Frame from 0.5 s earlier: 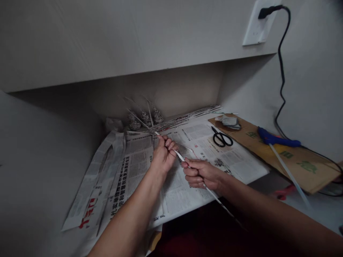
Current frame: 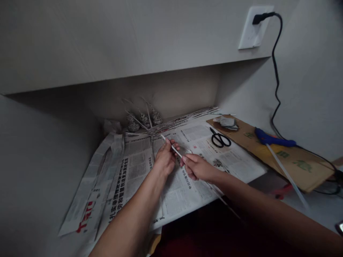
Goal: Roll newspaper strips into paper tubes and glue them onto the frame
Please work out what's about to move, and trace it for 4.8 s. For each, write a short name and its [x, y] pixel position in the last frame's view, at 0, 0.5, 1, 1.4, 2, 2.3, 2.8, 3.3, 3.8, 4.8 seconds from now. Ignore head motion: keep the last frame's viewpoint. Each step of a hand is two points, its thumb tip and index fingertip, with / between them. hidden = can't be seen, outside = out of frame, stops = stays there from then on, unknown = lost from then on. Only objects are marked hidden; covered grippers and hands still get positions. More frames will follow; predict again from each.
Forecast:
left hand: [168, 138]/[174, 141] [173, 138]/[177, 141] [177, 139]/[180, 141] [175, 138]/[179, 140] [172, 137]/[175, 142] [172, 137]/[176, 142] [178, 140]/[180, 144] [172, 138]/[175, 142] [181, 143]/[181, 146] [185, 149]/[185, 149]
right hand: [183, 157]/[182, 165] [184, 154]/[184, 163] [182, 150]/[181, 160] [182, 152]/[183, 160] [181, 151]/[182, 160] [180, 150]/[182, 160] [182, 150]/[184, 159] [181, 152]/[182, 158] [185, 153]/[185, 161] [191, 155]/[191, 167]

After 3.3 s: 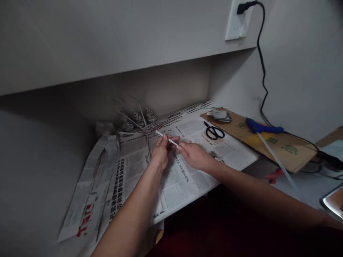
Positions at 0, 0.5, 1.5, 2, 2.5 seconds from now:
thin rolled newspaper tube: [200, 164] [199, 165] [201, 168] [193, 165] [222, 142]
left hand: [166, 134]/[170, 137] [176, 138]/[177, 141] [180, 143]/[181, 143] [169, 136]/[172, 136] [165, 136]/[165, 133]
right hand: [177, 147]/[179, 152] [181, 147]/[181, 155] [187, 149]/[187, 160] [191, 162]/[194, 173] [212, 126]/[214, 131]

